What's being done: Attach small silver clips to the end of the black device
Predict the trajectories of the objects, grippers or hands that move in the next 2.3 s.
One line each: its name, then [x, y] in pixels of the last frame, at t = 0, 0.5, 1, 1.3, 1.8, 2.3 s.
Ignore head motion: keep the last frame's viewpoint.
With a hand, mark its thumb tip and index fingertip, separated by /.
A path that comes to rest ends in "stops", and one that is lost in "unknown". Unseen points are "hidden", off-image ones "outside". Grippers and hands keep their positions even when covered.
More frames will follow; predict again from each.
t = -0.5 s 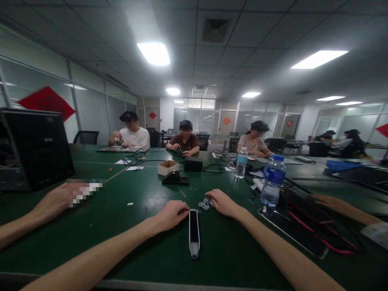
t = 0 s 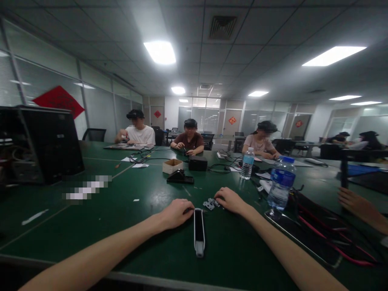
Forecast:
small silver clip: hidden [205, 205] [198, 210] [184, 203] [192, 209] [193, 209]
left hand: [193, 211]/[195, 213] [194, 210]/[196, 202] [195, 213]/[197, 212] [185, 208]/[186, 208] [190, 212]/[190, 210] [192, 212]/[193, 211]
right hand: [218, 198]/[215, 200] [206, 203]/[205, 206] [198, 209]/[200, 212] [208, 209]/[208, 209] [207, 213]/[207, 215] [207, 213]/[207, 215]

